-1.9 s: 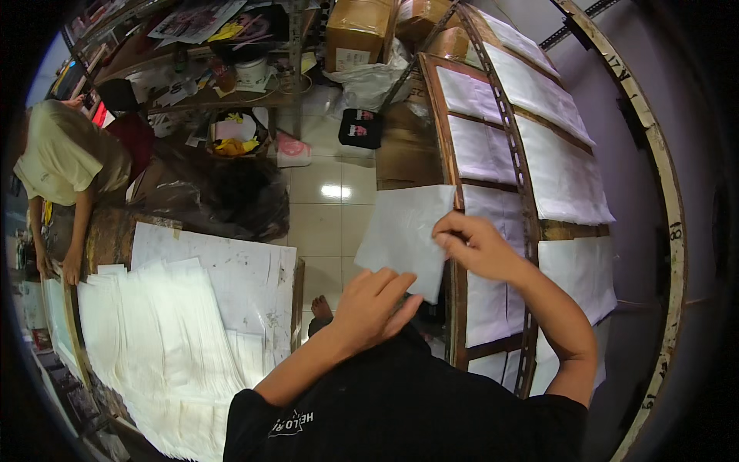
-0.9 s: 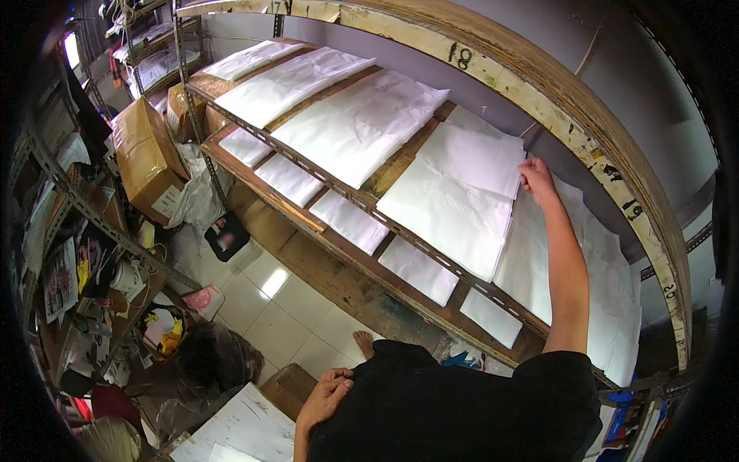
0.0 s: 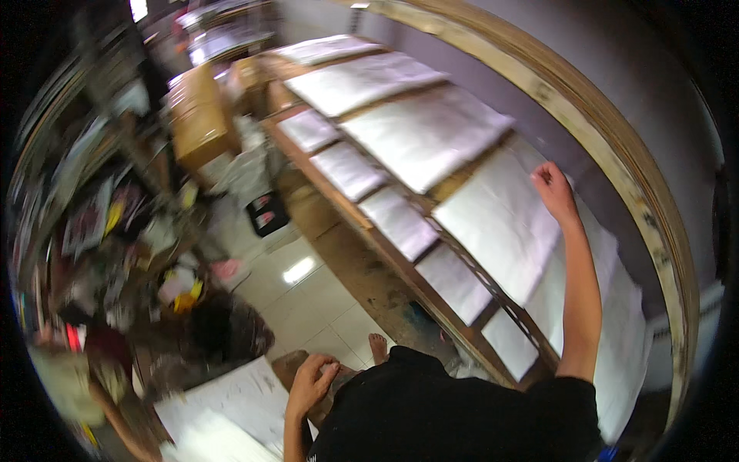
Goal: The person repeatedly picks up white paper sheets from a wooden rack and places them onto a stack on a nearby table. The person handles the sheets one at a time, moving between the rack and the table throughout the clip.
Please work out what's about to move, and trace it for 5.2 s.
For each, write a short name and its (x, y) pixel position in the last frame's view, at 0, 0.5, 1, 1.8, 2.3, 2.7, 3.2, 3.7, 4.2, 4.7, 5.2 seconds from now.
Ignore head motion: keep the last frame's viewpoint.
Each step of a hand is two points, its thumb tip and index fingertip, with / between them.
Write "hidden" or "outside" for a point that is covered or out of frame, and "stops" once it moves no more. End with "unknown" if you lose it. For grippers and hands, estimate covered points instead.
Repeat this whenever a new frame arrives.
white paper sheet: hidden hidden outside (193, 461) (262, 379) (410, 250) (494, 243) stops
left hand: (336, 367)/(334, 365) (302, 395)/(296, 394) outside (230, 456)/(230, 457) (299, 390)/(296, 388) (322, 379)/(316, 372) (319, 372)/(314, 367) (320, 378)/(314, 371) (317, 381)/(311, 373) (312, 383)/(306, 376) (292, 404)/(286, 404)
right hand: (535, 177)/(538, 175) (290, 262)/(288, 258) (352, 335)/(353, 330) (341, 342)/(344, 341) (283, 372)/(280, 367) (477, 249)/(475, 233) (538, 269)/(541, 263) (536, 268)/(541, 263) (435, 265)/(442, 251) (394, 283)/(398, 270) (350, 328)/(357, 328)

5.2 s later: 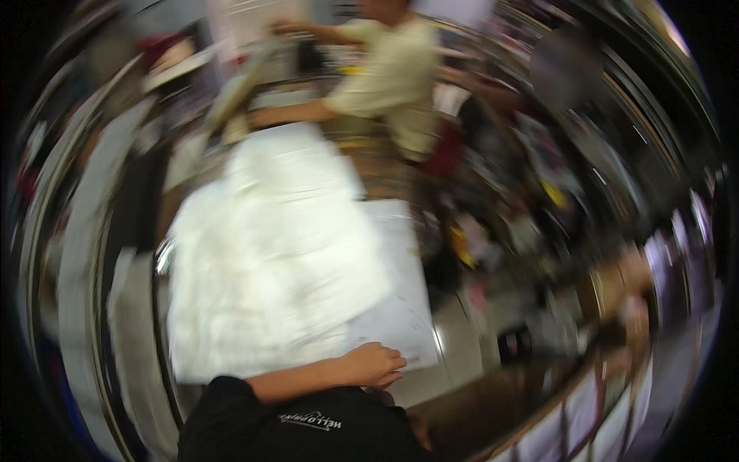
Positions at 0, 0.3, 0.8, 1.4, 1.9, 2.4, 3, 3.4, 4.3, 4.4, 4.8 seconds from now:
white paper sheet: hidden hidden (332, 228) (353, 211) (407, 246) (502, 370) hidden hidden hidden hidden hidden
left hand: (398, 376)/(396, 367) (396, 358)/(389, 351) (408, 374)/(400, 366) (351, 253)/(346, 251) (412, 278)/(403, 275) (513, 367)/(512, 360) (475, 394)/(475, 389) (492, 401)/(493, 394) (481, 399)/(482, 392) (482, 400)/(483, 392) (457, 348)/(454, 338)
right hand: (410, 412)/(405, 415) (440, 376)/(439, 379) (434, 359)/(434, 357) (454, 413)/(450, 416) (457, 337)/(458, 329) (522, 355)/(515, 357) unknown

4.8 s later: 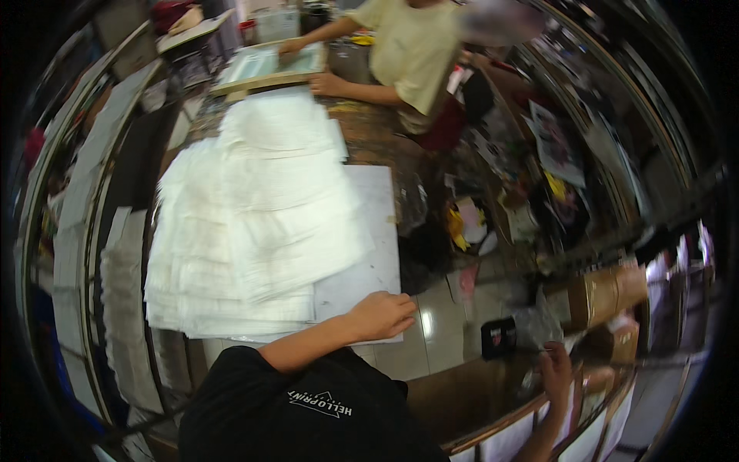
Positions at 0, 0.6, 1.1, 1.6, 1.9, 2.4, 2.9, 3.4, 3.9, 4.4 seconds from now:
white paper sheet: hidden (271, 70) (271, 70) (271, 70) (271, 70) (319, 165) (424, 262) (567, 435) outside outside
left hand: (412, 323)/(411, 312) (324, 277)/(317, 268) (354, 276)/(349, 269) (343, 269)/(342, 258) (338, 243)/(334, 231) (309, 200)/(310, 197) (409, 285)/(406, 282) (455, 372)/(459, 365) (437, 347)/(441, 340) (432, 354)/(435, 347)
right hand: (544, 356)/(547, 347) (410, 346)/(414, 350) (442, 339)/(440, 341) (405, 379)/(408, 376) (418, 367)/(419, 367) (408, 377)/(406, 379) (430, 312)/(437, 301) (522, 418)/(532, 410) outside outside

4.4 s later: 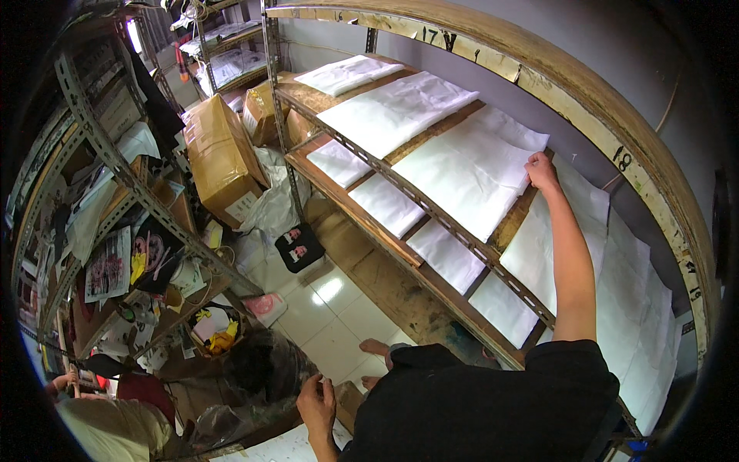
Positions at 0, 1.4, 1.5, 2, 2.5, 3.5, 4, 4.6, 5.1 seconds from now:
white paper sheet: hidden hidden hidden hidden hidden hidden outside outside (312, 360)
left hand: (327, 381)/(321, 377) outside outside outside outside outside outside outside (335, 378)/(327, 374)
right hand: (527, 166)/(529, 161) (355, 358)/(351, 357) (352, 342)/(350, 339) (371, 330)/(372, 326) (326, 352)/(332, 351) (332, 346)/(333, 343) (356, 338)/(358, 334) (310, 381)/(304, 376) (314, 351)/(313, 348)

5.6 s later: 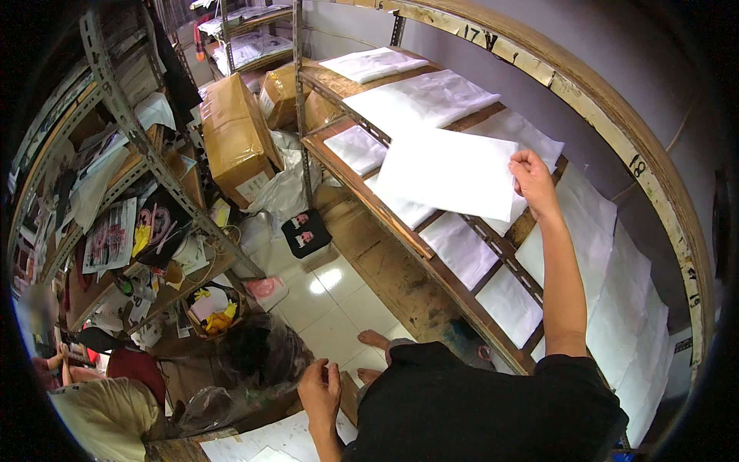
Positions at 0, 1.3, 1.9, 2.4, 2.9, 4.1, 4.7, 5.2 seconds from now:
white paper sheet: (448, 171) (470, 182) (474, 185) stops
white paper sheet: hidden hidden hidden hidden hidden outside outside (231, 303)
left hand: (334, 367)/(327, 364) (339, 367)/(331, 361) (337, 373)/(329, 367) (332, 360)/(323, 354) (285, 408)/(280, 412) outside outside (254, 328)/(252, 330)
right hand: (510, 164)/(510, 161) (514, 187)/(520, 185) (410, 185)/(421, 178) (358, 261)/(360, 257) (377, 298)/(377, 296) (345, 289)/(346, 285) (292, 334)/(292, 335) (244, 324)/(246, 324)

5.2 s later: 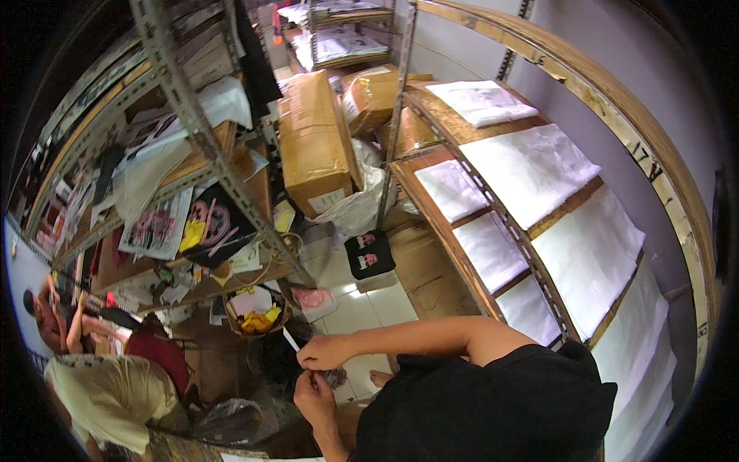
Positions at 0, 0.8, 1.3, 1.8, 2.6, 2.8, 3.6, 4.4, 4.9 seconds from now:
white paper sheet: (296, 344) (552, 131) (559, 158) (561, 159) hidden hidden hidden hidden hidden
left hand: (317, 374)/(313, 374) (366, 353)/(362, 354) (367, 332)/(362, 335) (373, 334)/(369, 337) (347, 353)/(342, 351) (309, 418)/(304, 417) outside stops
right hand: (306, 368)/(306, 366) (589, 148)/(592, 153) (597, 168)/(598, 172) (600, 167)/(602, 172) (364, 195)/(361, 190) (324, 238)/(331, 241) (345, 334)/(348, 329) (350, 352)/(350, 348) (364, 350)/(364, 347)

